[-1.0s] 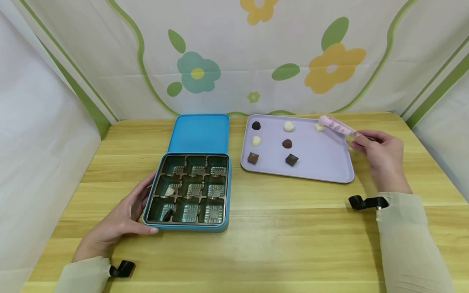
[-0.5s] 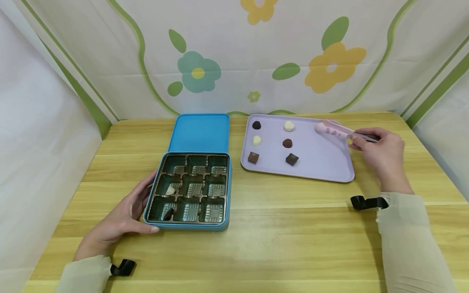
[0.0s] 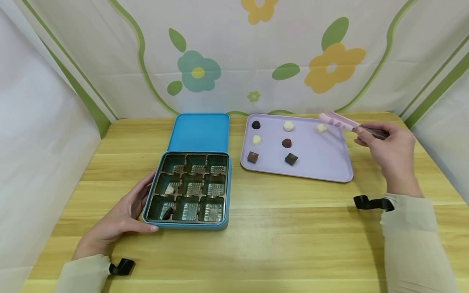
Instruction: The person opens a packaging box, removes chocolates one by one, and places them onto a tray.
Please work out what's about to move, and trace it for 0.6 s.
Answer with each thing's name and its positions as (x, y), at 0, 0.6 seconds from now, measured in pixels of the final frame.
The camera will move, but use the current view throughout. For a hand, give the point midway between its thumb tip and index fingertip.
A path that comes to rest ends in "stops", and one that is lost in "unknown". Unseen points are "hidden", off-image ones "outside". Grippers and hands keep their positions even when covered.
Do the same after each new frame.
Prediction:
pink-tipped metal tongs: (352, 126) (279, 133)
right hand: (359, 127) (289, 132)

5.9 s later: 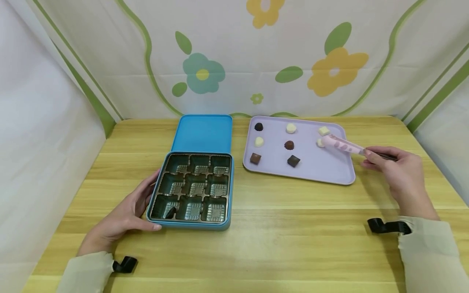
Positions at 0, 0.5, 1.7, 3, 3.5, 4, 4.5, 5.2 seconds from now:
pink-tipped metal tongs: (358, 150) (355, 149) (359, 152) (344, 147) (322, 149) (320, 149) (316, 149) (302, 151)
right hand: (367, 150) (365, 150) (367, 152) (353, 147) (332, 150) (329, 151) (326, 151) (310, 152)

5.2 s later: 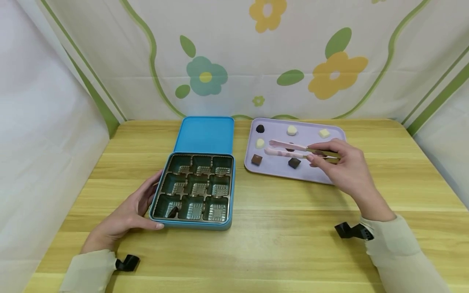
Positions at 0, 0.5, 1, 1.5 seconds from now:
pink-tipped metal tongs: (303, 152) (289, 153) (288, 154) (255, 159)
right hand: (311, 154) (296, 155) (294, 155) (263, 161)

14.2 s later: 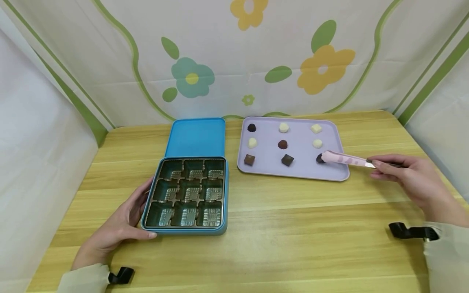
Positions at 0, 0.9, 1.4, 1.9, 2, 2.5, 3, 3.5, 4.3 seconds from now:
pink-tipped metal tongs: (363, 162) (360, 163) (356, 161) (361, 158) (360, 159) (358, 162) (365, 158) (317, 179) (308, 189)
right hand: (377, 162) (373, 163) (366, 161) (373, 159) (371, 159) (369, 162) (375, 158) (329, 176) (317, 192)

